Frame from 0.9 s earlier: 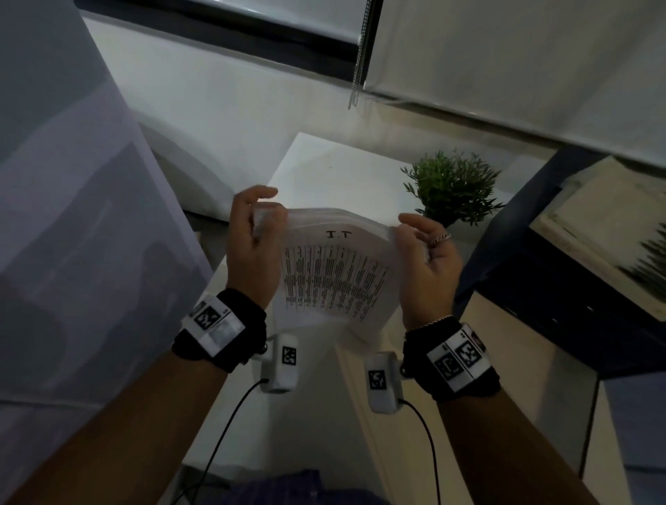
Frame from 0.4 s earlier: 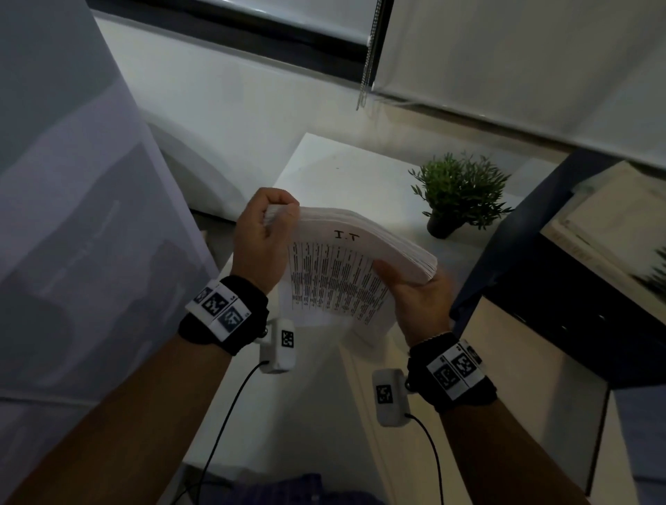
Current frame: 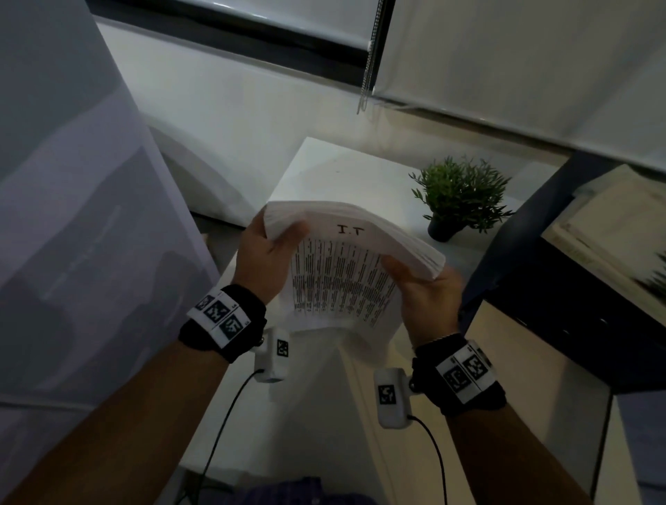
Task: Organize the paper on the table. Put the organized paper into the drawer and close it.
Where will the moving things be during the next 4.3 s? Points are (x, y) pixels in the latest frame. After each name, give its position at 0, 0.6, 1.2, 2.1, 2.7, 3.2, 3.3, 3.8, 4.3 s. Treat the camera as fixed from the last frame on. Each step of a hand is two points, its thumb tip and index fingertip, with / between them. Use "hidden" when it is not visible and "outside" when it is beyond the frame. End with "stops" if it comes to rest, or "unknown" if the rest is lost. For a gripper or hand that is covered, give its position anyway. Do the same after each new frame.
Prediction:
stack of printed papers: (341, 279) (332, 281) (343, 277) (322, 339) (328, 315) (439, 387) (456, 410) (540, 391) (544, 354)
left hand: (306, 222)/(300, 211) (291, 224)/(282, 222) (307, 264)/(299, 252) (278, 322)/(277, 331) (280, 321)/(281, 310) (387, 362)/(389, 352) (408, 386)/(416, 387) (466, 374)/(467, 384) (495, 344)/(488, 320)
right hand: (387, 260)/(396, 244) (373, 280)/(384, 258) (368, 288)/(377, 278) (362, 335)/(362, 346) (365, 336)/(379, 329) (476, 437)/(482, 432) (494, 465)/(497, 463) (588, 456)/(572, 472) (572, 424)/(562, 425)

